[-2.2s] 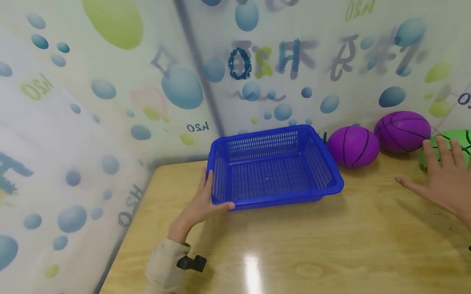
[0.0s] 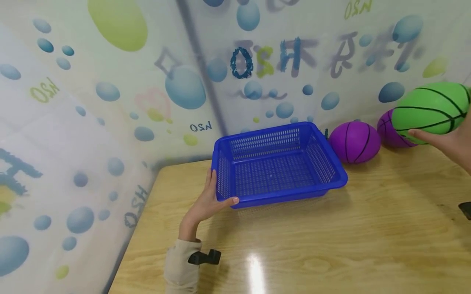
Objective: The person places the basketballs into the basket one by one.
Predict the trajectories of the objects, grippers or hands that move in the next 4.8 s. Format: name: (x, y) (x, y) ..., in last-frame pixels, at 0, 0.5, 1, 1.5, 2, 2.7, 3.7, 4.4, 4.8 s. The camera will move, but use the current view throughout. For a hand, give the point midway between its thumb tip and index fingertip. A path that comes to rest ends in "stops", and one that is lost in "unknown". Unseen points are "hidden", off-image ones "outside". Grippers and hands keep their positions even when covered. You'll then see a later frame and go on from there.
green basketball: (431, 112) (351, 126) (301, 153) (298, 165) (262, 171) stops
purple basketball: (355, 142) (355, 142) (355, 142) (355, 142) (355, 142) (356, 140) (362, 139) (354, 125) (342, 119)
right hand: (435, 105) (351, 126) (301, 151) (296, 161) (332, 132) (356, 142) (364, 141) (356, 128) (345, 122)

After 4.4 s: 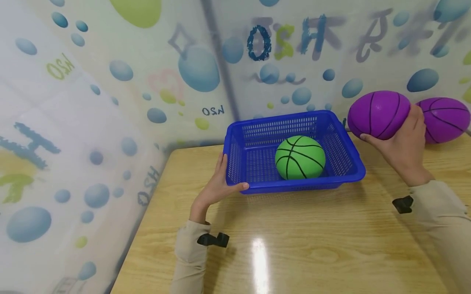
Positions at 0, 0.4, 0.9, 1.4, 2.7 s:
purple basketball: (379, 115) (367, 108) (317, 127) (314, 133) (306, 138)
right hand: (381, 119) (369, 112) (321, 128) (317, 133) (373, 121)

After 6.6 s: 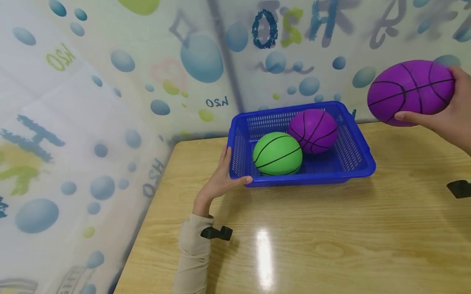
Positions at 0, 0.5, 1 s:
purple basketball: (411, 93) (363, 117) (333, 141)
right hand: (418, 89) (368, 116) (340, 137)

